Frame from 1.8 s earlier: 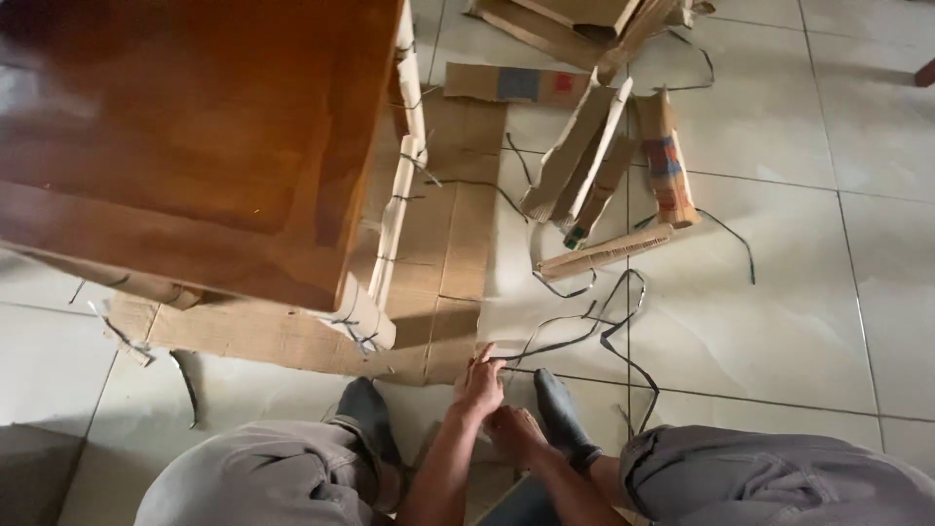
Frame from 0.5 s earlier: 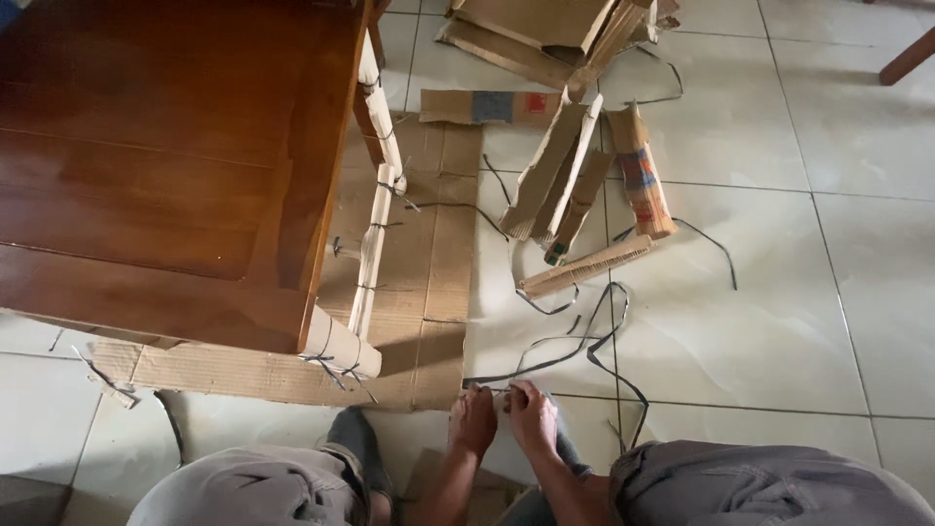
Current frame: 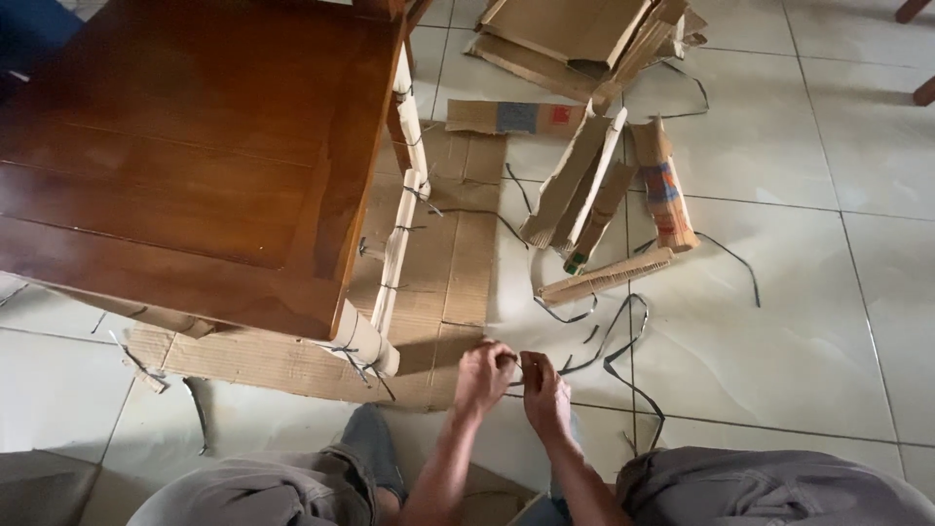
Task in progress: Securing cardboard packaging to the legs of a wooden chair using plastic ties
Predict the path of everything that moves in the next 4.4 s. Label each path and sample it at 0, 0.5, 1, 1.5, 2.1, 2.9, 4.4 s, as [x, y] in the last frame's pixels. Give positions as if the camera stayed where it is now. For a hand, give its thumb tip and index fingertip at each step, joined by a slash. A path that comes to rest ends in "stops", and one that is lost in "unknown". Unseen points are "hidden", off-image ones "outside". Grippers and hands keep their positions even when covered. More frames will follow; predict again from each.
short plastic tie: [517, 364] [479, 366] [456, 353] [434, 341] [393, 377] [384, 394] [397, 393]
left hand: [509, 356]/[510, 356] [438, 351]/[441, 350] [407, 375]/[406, 371] [352, 382]/[350, 380] [363, 346]/[371, 352] [380, 397]/[378, 399] [410, 403]/[406, 403]
right hand: [525, 364]/[525, 359] [495, 373]/[495, 382] [521, 353]/[525, 363] [449, 352]/[451, 355] [419, 358]/[423, 344] [399, 399]/[404, 404] [388, 397]/[392, 390]

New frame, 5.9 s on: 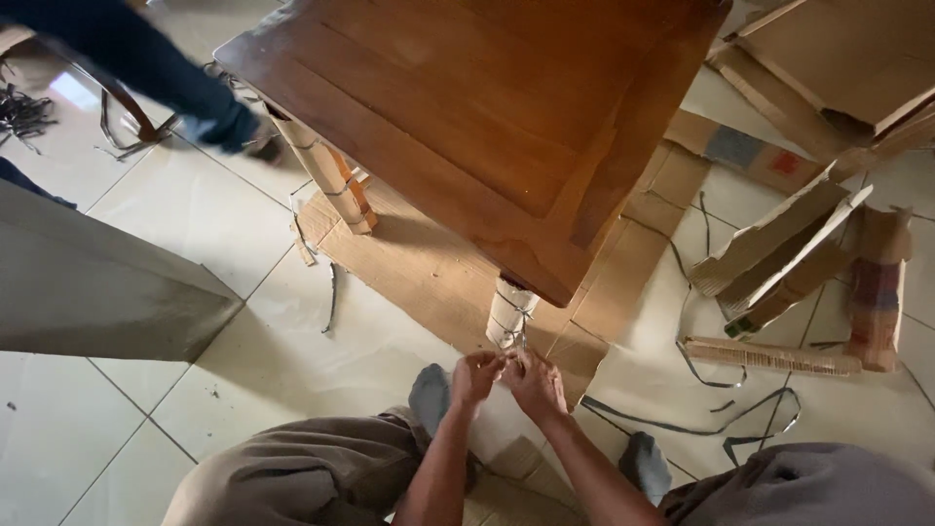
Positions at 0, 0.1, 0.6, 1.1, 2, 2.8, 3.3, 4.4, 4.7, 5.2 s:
left hand: [506, 361]/[502, 364] [506, 364]/[500, 367] [497, 343]/[499, 354] [506, 346]/[505, 345] [502, 359]/[499, 355] [484, 346]/[485, 349] [495, 358]/[499, 360] [503, 345]/[503, 353] stops
right hand: [511, 360]/[509, 359] [513, 360]/[508, 356] [506, 352]/[518, 366] [509, 347]/[520, 364] [511, 351]/[519, 357] [527, 351]/[526, 347] [511, 358]/[509, 352] [503, 347]/[518, 360] [508, 348]/[517, 357] [510, 347]/[514, 348]

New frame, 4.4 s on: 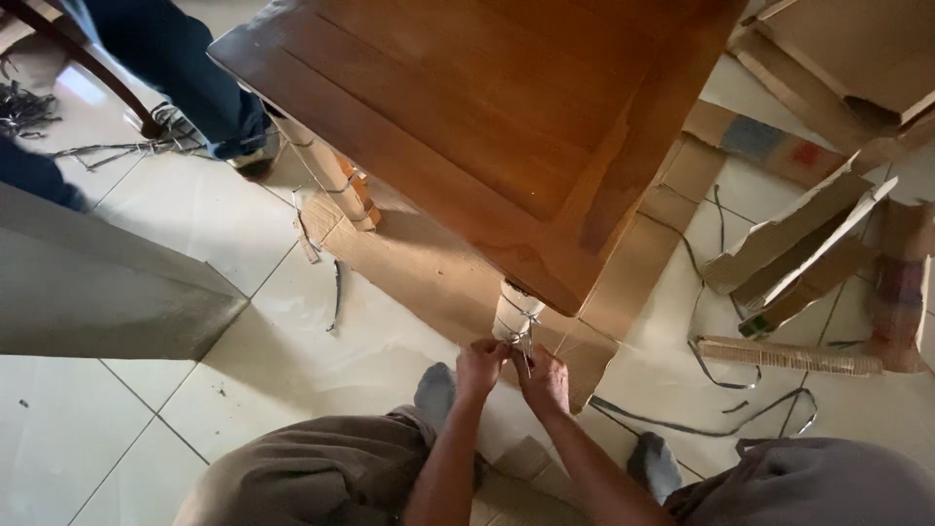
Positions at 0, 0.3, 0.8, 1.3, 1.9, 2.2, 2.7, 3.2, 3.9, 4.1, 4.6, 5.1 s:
right hand: [508, 349]/[523, 361] [513, 349]/[522, 358] [515, 348]/[519, 349] [513, 349]/[517, 347] [516, 348]/[514, 346] [515, 350]/[514, 347] [514, 347]/[519, 349] [516, 345]/[521, 355] [517, 348]/[526, 352] [517, 345]/[523, 357] [527, 348]/[532, 350] [535, 349]/[536, 347]

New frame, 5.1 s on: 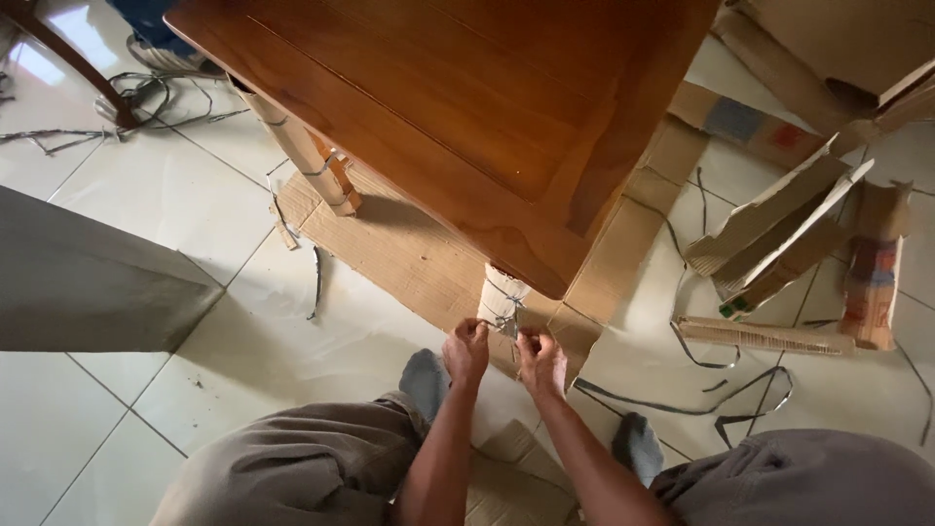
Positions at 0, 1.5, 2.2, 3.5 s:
short plastic tie: [503, 326] [505, 386] stops
left hand: [483, 327]/[482, 326] [445, 295]/[446, 294] [438, 242]/[450, 234] [203, 96]/[214, 108]
right hand: [519, 337]/[521, 335] [566, 331]/[576, 332] [539, 249]/[628, 218] [683, 220]/[701, 188]

